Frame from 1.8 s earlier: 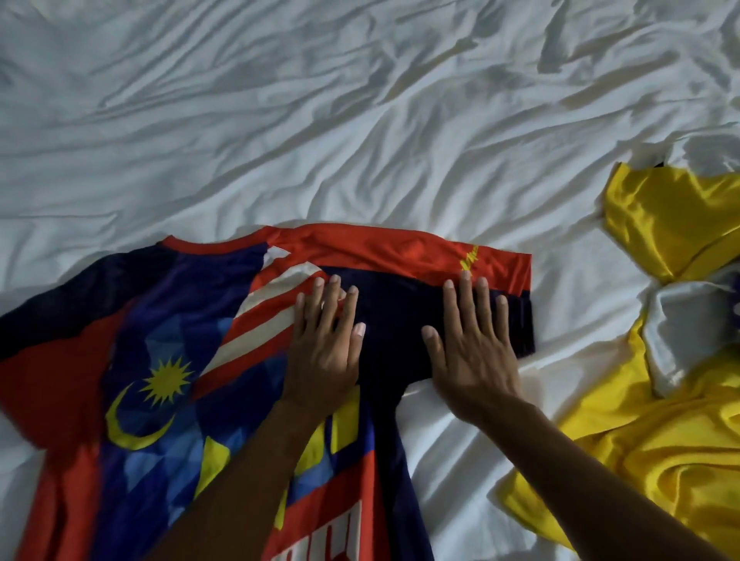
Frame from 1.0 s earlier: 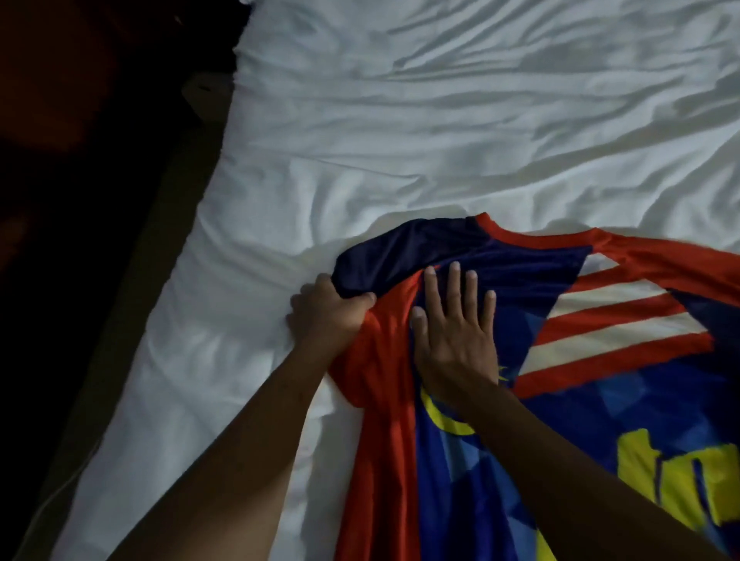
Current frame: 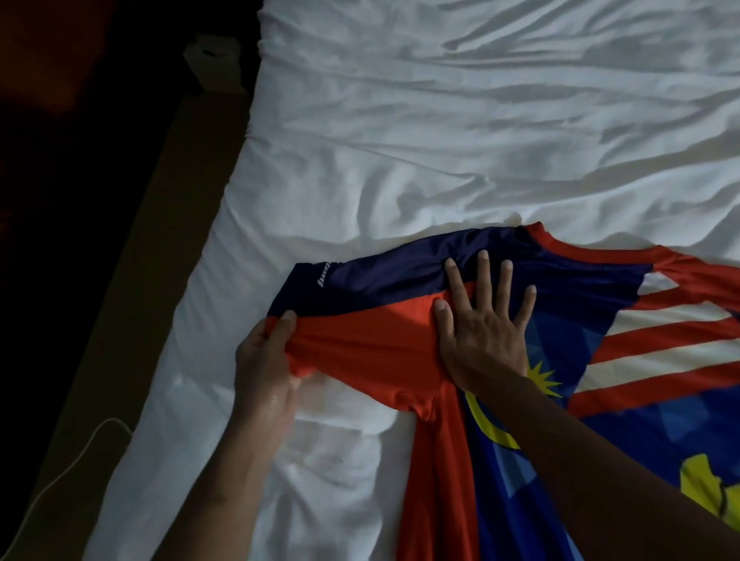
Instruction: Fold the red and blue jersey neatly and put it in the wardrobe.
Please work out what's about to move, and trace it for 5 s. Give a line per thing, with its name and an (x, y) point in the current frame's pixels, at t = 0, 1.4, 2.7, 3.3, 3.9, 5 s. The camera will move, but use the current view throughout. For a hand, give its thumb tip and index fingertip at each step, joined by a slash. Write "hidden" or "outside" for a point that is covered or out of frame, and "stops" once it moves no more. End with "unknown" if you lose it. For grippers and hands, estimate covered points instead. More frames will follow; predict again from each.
red and blue jersey: (624, 440) outside outside (575, 542) (549, 527) (549, 527)
left hand: (295, 314)/(304, 311) (429, 532)/(390, 534) outside outside outside outside
right hand: (444, 300)/(459, 259) outside/(556, 538) outside outside outside outside

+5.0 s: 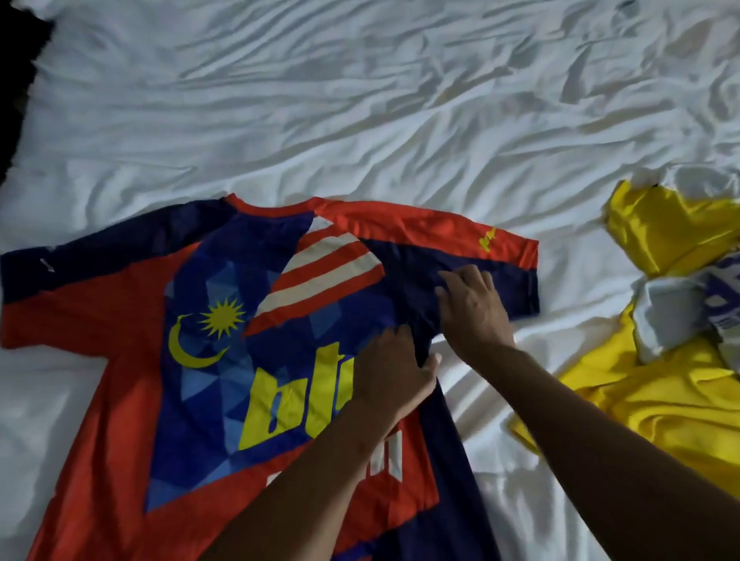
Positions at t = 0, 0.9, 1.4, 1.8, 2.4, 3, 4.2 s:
red and blue jersey: (277, 422) (272, 412) (253, 420) (243, 429) (240, 454) (212, 477) (204, 498)
left hand: (438, 351)/(410, 344) (400, 337)/(377, 351) (288, 350)/(275, 372) (286, 361)/(281, 357) (286, 355)/(277, 366) outside outside
right hand: (444, 291)/(446, 282) (393, 208)/(395, 216) (293, 232)/(295, 219) (307, 398)/(309, 403) outside outside outside/(347, 547)

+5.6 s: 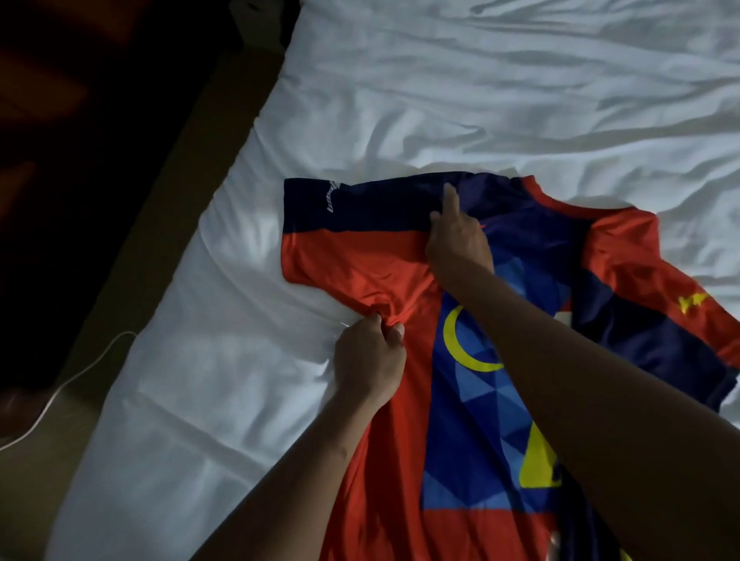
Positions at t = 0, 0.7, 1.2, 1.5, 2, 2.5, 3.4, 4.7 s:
red and blue jersey: (497, 422) (499, 419) (536, 422) (555, 443) (546, 519) outside outside (547, 460)
left hand: (395, 320)/(388, 332) (406, 323)/(397, 347) (467, 359)/(444, 366) (521, 386)/(493, 375) outside outside outside (401, 318)/(414, 293)
right hand: (435, 211)/(451, 180) (432, 196)/(438, 188) (523, 180)/(519, 181) (551, 261)/(555, 244) (460, 451)/(469, 482) outside outside (478, 364)/(483, 329)

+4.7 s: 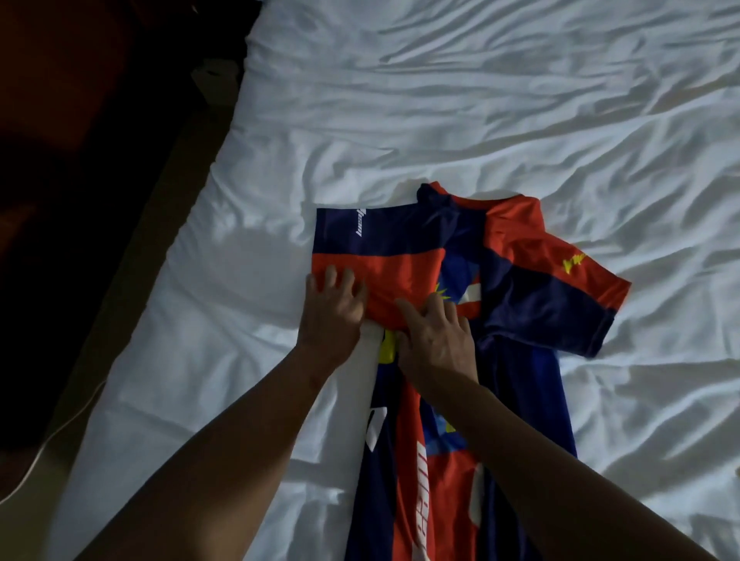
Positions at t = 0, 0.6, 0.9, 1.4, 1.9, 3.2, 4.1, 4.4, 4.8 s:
red and blue jersey: (468, 405) (469, 398) (464, 397) (466, 392) (457, 388) (448, 383) (460, 394) (459, 395) (462, 401)
left hand: (343, 309)/(352, 287) (376, 266)/(353, 241) (372, 265)/(351, 258) (413, 315)/(411, 313) (422, 239)/(409, 246) (574, 344)/(564, 330) (445, 382)/(438, 376) (467, 366)/(462, 334) (459, 369)/(451, 324)
right hand: (405, 335)/(406, 306) (414, 308)/(408, 341) (398, 297)/(404, 311) (466, 339)/(473, 341) (425, 362)/(436, 319) (614, 268)/(615, 275) (547, 377)/(549, 374) (551, 386)/(551, 372) (519, 366)/(536, 326)

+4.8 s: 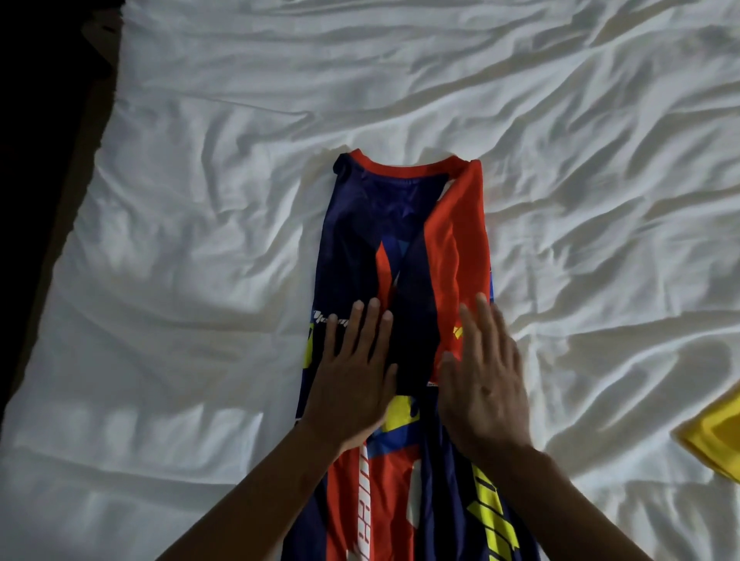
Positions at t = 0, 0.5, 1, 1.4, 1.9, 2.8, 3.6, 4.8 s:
red and blue jersey: (405, 382) (405, 382) (405, 382) (405, 382) (412, 370) (407, 322) (412, 311) (414, 307)
left hand: (393, 361)/(382, 313) (386, 463)/(370, 412) outside outside outside (350, 244)/(341, 206) (329, 159)/(330, 169) (321, 328)/(305, 346)
right hand: (451, 355)/(469, 307) (424, 477)/(439, 422) outside outside outside (471, 268)/(474, 227) (495, 145)/(479, 174) (443, 338)/(468, 309)

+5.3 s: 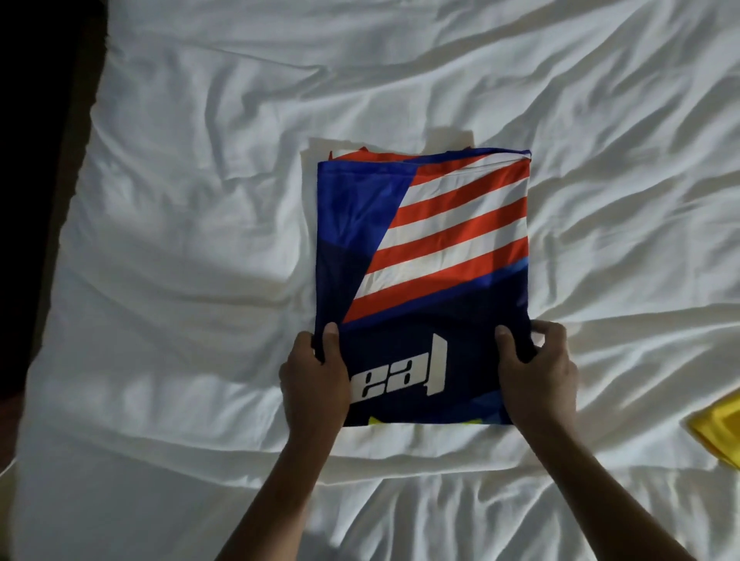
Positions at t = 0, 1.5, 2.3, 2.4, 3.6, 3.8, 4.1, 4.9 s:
red and blue jersey: (424, 289) (411, 287) (290, 281) (250, 290) (234, 343) (252, 339) (242, 336) (229, 333)
left hand: (327, 324)/(329, 350) (537, 237)/(494, 229) (231, 202)/(226, 199) (171, 212)/(168, 205) (121, 263)/(110, 264) (159, 205)/(159, 225) (115, 198)/(111, 202) (180, 382)/(163, 339)
right hand: (505, 327)/(525, 326) (492, 333)/(522, 335) (205, 346)/(215, 355) (151, 355)/(152, 361) (292, 314)/(324, 304) (283, 226)/(316, 220) (292, 207)/(327, 197) (245, 393)/(267, 345)

